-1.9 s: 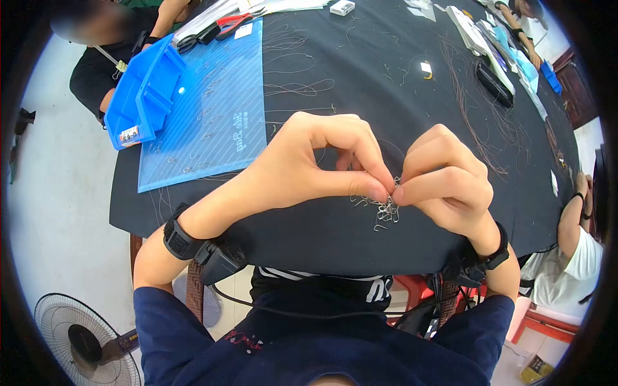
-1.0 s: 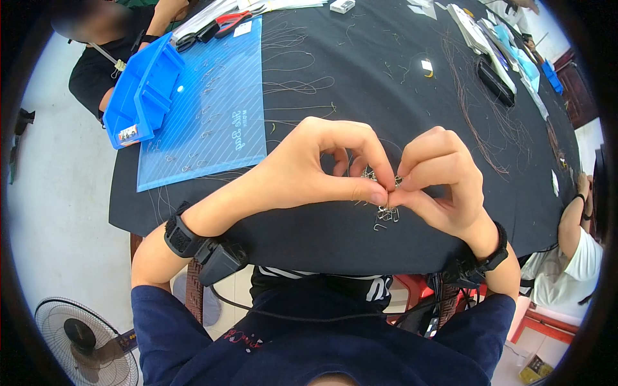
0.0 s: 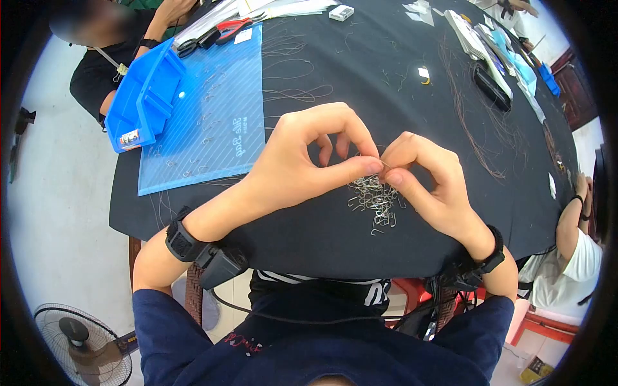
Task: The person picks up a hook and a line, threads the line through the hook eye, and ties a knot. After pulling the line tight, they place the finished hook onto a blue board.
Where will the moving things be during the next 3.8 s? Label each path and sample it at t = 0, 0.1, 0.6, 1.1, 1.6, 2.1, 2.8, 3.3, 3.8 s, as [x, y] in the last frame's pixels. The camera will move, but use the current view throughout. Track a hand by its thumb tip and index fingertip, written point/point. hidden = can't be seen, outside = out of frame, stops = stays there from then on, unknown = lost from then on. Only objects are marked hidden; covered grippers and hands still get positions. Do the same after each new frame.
silver fishing hook with thin line: [382, 165] [383, 165] [380, 155] [371, 129] [367, 128] [352, 100] [58, 203] [94, 181] [69, 198]
left hand: [367, 166]/[363, 158] [368, 167]/[364, 159] [365, 154]/[360, 147] [357, 134]/[349, 127] [357, 133]/[348, 125] [321, 110]/[303, 96] [64, 201]/[61, 201] [91, 187]/[88, 185] [68, 204]/[65, 204]
right hand: [385, 175]/[386, 172] [383, 172]/[387, 171] [388, 163]/[384, 157] [513, 283]/[486, 281] unknown

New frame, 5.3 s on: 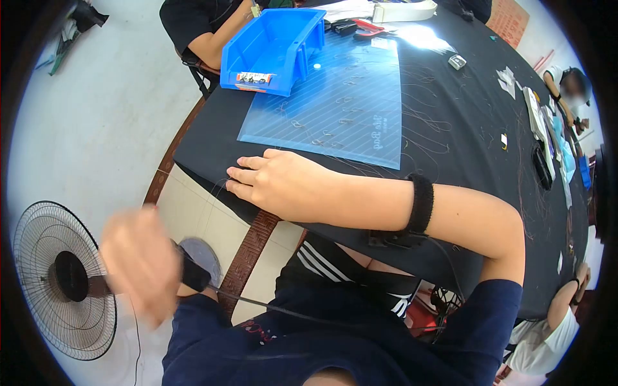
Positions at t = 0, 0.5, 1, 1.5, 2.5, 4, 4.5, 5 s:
silver fishing hook with thin line: hidden [241, 110] [253, 91] [229, 172] [250, 171] [262, 168] [263, 173] [269, 151]
left hand: [166, 293]/[167, 281] [235, 110]/[229, 105] [245, 97]/[242, 92] [222, 171]/[217, 167] [242, 174]/[238, 166] [251, 171]/[250, 164] [251, 174]/[250, 167] [256, 153]/[252, 149]
right hand: [261, 196]/[235, 181] [259, 198]/[237, 182] [262, 196]/[239, 180] [264, 191]/[241, 181] [287, 180]/[259, 171] [571, 169]/[564, 134] [585, 179]/[575, 148] unknown

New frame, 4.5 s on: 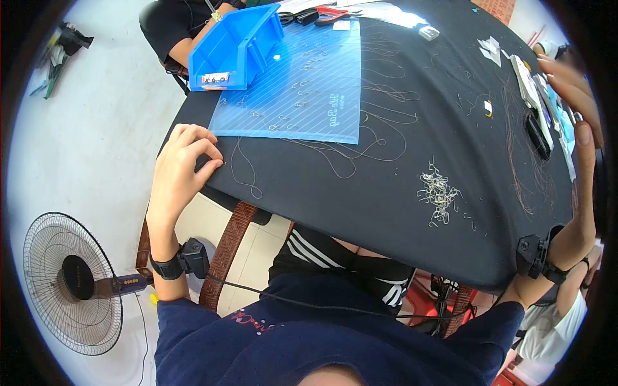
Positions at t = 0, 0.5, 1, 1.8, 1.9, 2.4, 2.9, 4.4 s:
silver fishing hook with thin line: [224, 162] [226, 141] [242, 107] hidden hidden hidden hidden hidden
left hand: [214, 164]/[211, 157] [215, 144]/[210, 140] [230, 107]/[225, 103] [344, 70]/[343, 73] [403, 95]/[399, 101] [416, 110]/[410, 119] [407, 96]/[402, 105] [410, 105]/[401, 113]

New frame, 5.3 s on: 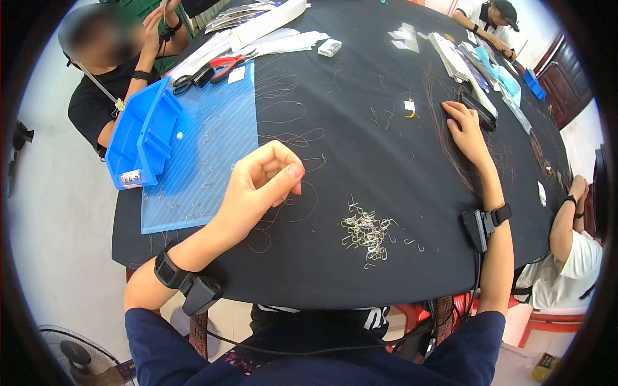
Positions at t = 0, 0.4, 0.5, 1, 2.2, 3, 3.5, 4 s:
right hand: [449, 121]/[444, 104] [443, 118]/[441, 92] [443, 121]/[440, 98] [438, 125]/[435, 105] unknown

